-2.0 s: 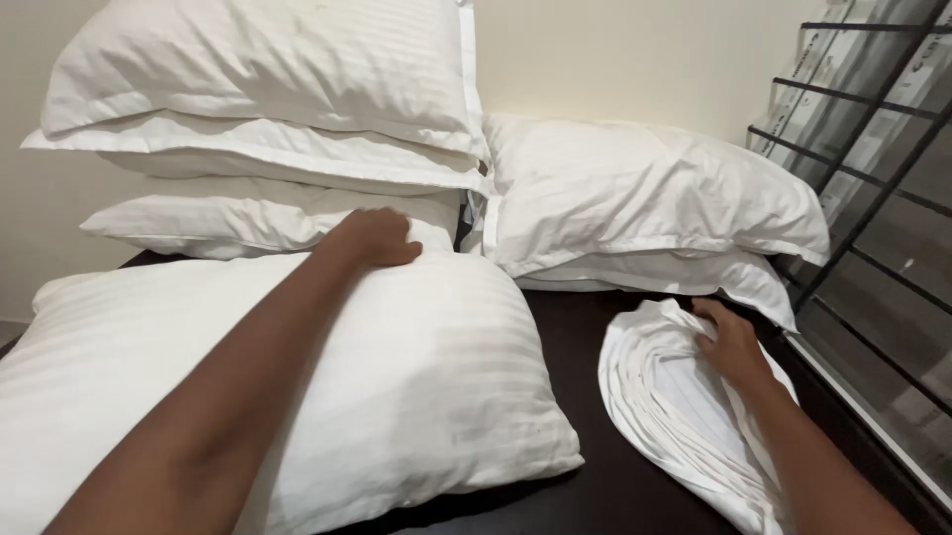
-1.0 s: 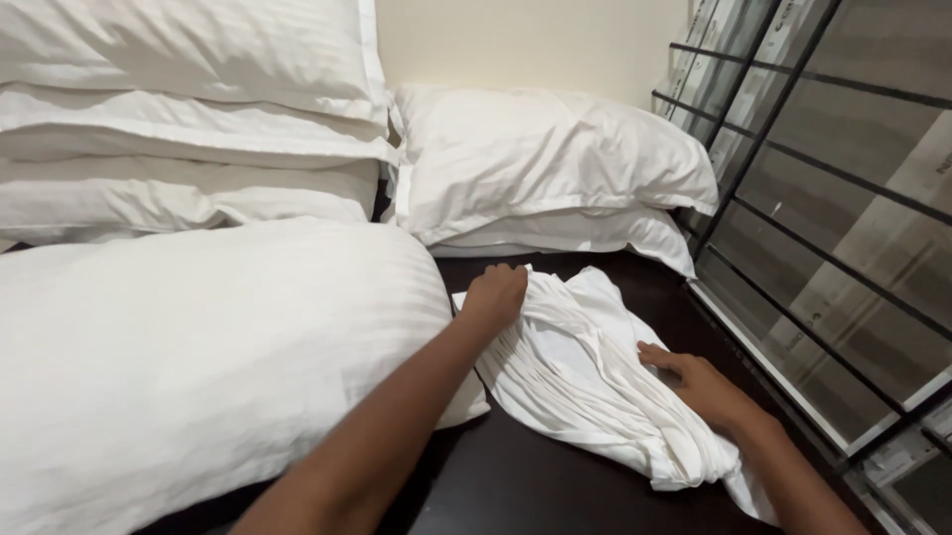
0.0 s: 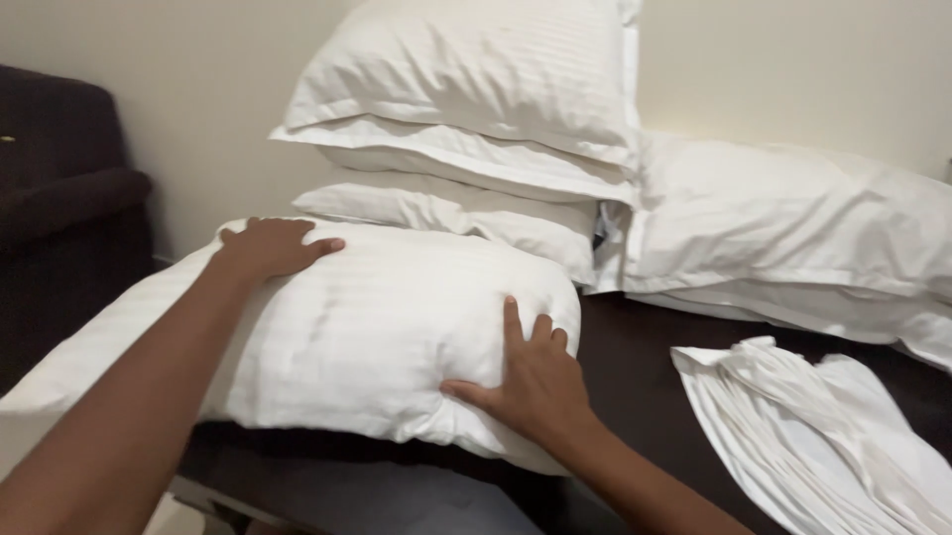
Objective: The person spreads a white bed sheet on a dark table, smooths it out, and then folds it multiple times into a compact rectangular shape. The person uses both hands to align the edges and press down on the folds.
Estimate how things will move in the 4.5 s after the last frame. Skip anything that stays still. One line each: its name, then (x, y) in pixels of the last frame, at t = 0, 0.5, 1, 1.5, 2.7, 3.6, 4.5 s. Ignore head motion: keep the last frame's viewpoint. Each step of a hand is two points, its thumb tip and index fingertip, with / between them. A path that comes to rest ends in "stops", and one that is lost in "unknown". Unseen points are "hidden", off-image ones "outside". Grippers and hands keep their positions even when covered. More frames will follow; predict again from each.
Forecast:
white sheet (pillowcase): (818, 438) (818, 438) (906, 504) (885, 472) (871, 455) (836, 499) (792, 466)
white striped pillow without case: (335, 334) (323, 329) (410, 309) stops
left hand: (344, 249)/(311, 228) (416, 235)/(407, 225) (766, 372)/(757, 359) (828, 435)/(883, 423) outside (592, 464)/(557, 451) outside/(764, 526)
right hand: (443, 397)/(517, 300) (522, 364)/(550, 319) outside (901, 468)/(881, 428) (882, 448)/(913, 423) outside outside

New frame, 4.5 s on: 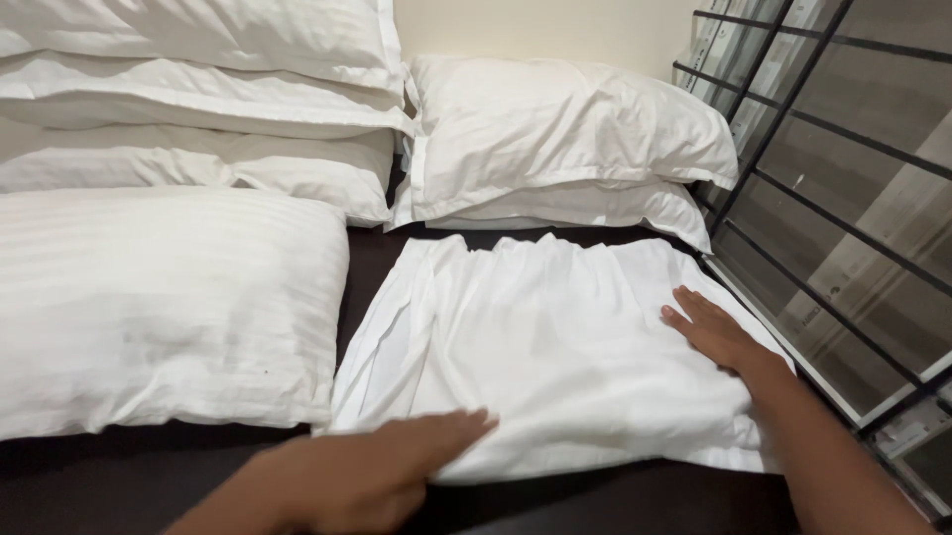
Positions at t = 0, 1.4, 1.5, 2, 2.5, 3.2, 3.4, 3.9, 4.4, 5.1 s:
white sheet (pillowcase): (558, 349) (541, 327) (537, 321) (522, 314) (530, 315) (532, 330) (529, 333) (542, 337) (547, 347) (545, 353)
left hand: (420, 484)/(492, 404) (345, 235)/(345, 226) (351, 221)/(352, 218) (505, 279)/(496, 247) (454, 252)/(428, 225) (476, 299)/(471, 280) (522, 427)/(527, 416) (517, 467)/(516, 455) (533, 495)/(521, 473) (512, 511)/(506, 486)
right hand: (663, 317)/(680, 290) (711, 267)/(716, 264) (697, 263)/(701, 261) (525, 280)/(526, 258) (640, 266)/(665, 257) (719, 346)/(714, 334) (826, 424)/(833, 419) (837, 444)/(854, 450) (860, 439)/(871, 446) (894, 470)/(914, 459)

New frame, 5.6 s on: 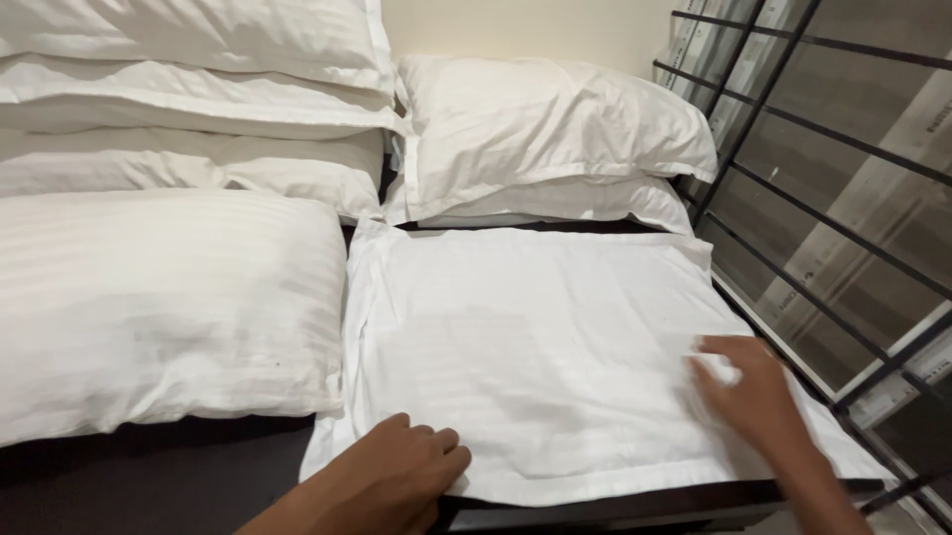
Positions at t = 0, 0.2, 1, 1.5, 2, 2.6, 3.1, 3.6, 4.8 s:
white sheet (pillowcase): (558, 349) (548, 343) (535, 329) (520, 320) (505, 318) (521, 329) (522, 333) (494, 307) (494, 307)
white striped pillow without case: (141, 312) (141, 312) (141, 312) (141, 312) (141, 312) (141, 312) (141, 312) (7, 338) (139, 86)
left hand: (428, 499)/(433, 475) (429, 511)/(441, 495) (349, 252)/(354, 248) (347, 240)/(347, 230) (384, 265)/(368, 255) (381, 264)/(375, 274) (388, 236)/(384, 228) (29, 208)/(21, 207) outside
right hand: (696, 368)/(703, 347) (542, 378)/(545, 346) (441, 249)/(456, 233) (446, 257)/(463, 233) (344, 306)/(366, 303) (370, 357)/(388, 356) (367, 376)/(374, 374) (232, 281)/(306, 286) (395, 56)/(423, 69)

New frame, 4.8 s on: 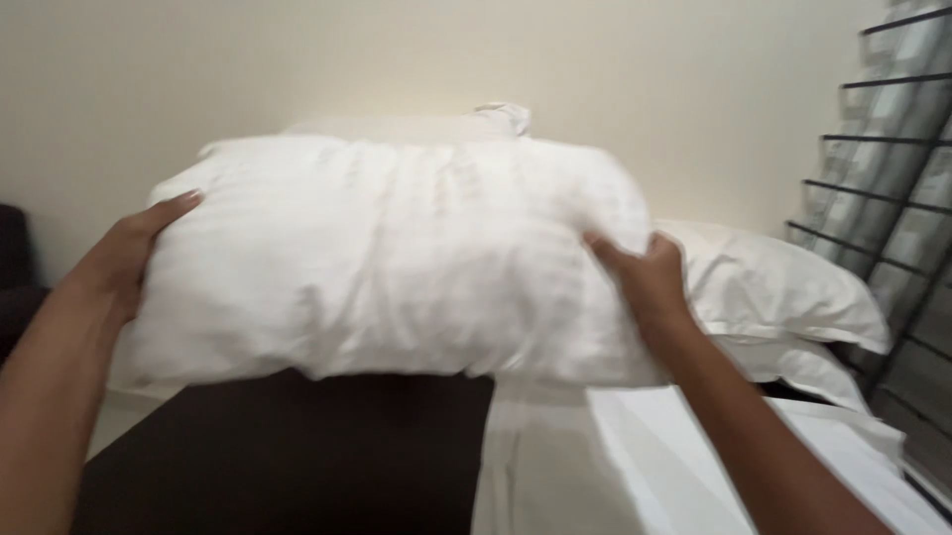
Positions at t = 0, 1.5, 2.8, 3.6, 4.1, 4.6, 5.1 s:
white sheet (pillowcase): (684, 468) (684, 468) (703, 486) (628, 482) (556, 464) (523, 432) (518, 424)
white striped pillow without case: (402, 260) (678, 242) (686, 224) stops
left hand: (196, 198)/(212, 219) (594, 239)/(583, 207) (492, 451)/(490, 423) (421, 443)/(405, 441) (377, 466)/(357, 495) (330, 533)/outside (395, 520)/(369, 514)
right hand: (588, 238)/(605, 244) (822, 231)/(837, 228) (588, 466)/(614, 434) (502, 464)/(544, 432) (426, 397)/(439, 374) (417, 379)/(431, 360) (453, 385)/(436, 385)

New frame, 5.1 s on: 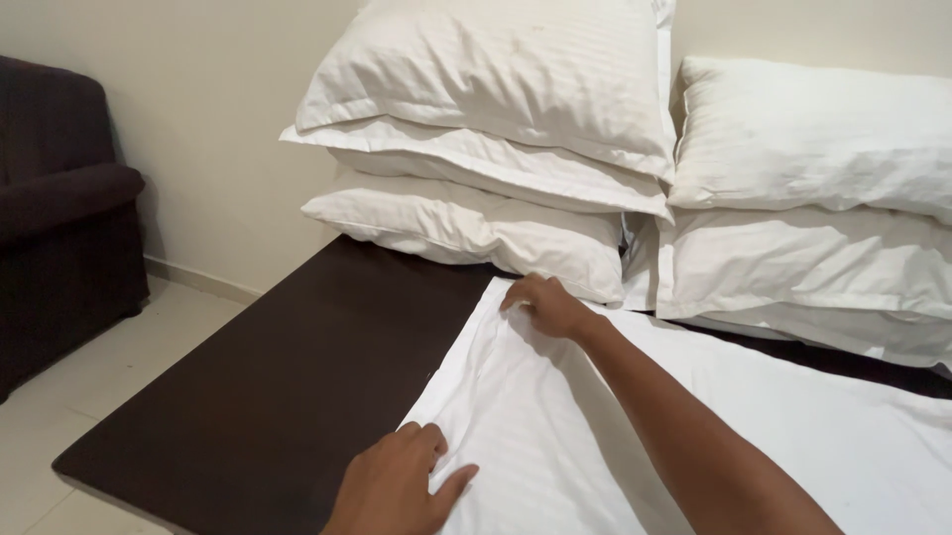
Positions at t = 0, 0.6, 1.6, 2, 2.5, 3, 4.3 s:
white sheet (pillowcase): (699, 446) (696, 443) (694, 428) stops
left hand: (466, 474)/(435, 459) (466, 504)/(447, 480) (460, 488)/(436, 490) (468, 360)/(460, 360) (498, 342)/(470, 337) (507, 378)/(514, 337) (521, 376)/(511, 391)
right hand: (524, 312)/(504, 310) (539, 307)/(528, 306) (521, 307)/(517, 300) (517, 298)/(506, 283) (511, 288)/(509, 290) (511, 286)/(512, 284) (515, 279)/(514, 279)

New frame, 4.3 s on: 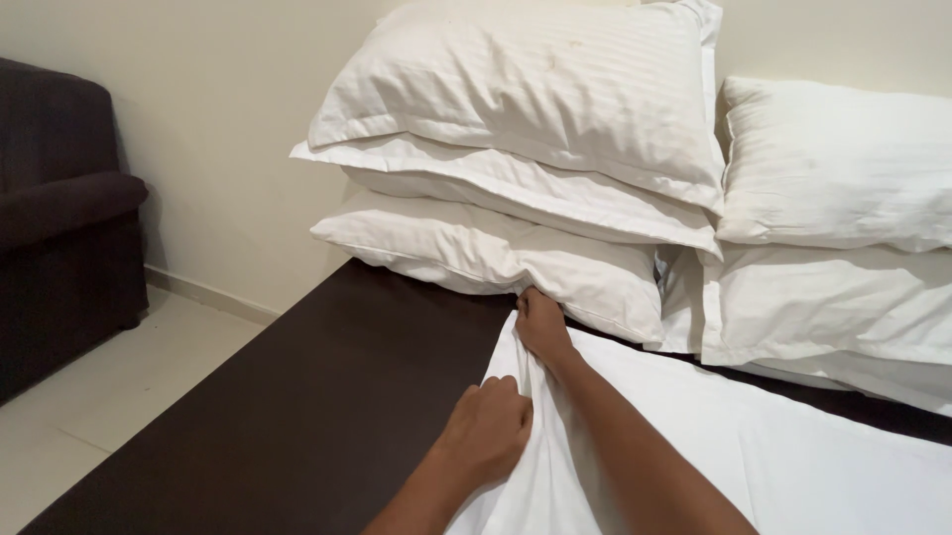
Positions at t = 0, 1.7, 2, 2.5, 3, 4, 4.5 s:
white sheet (pillowcase): (714, 468) (723, 512) (734, 524) (717, 505) (711, 517) (687, 492) (695, 502)
right hand: (522, 302)/(521, 302) (557, 362)/(569, 333) (515, 359)/(531, 333) (508, 354)/(540, 322) outside outside outside

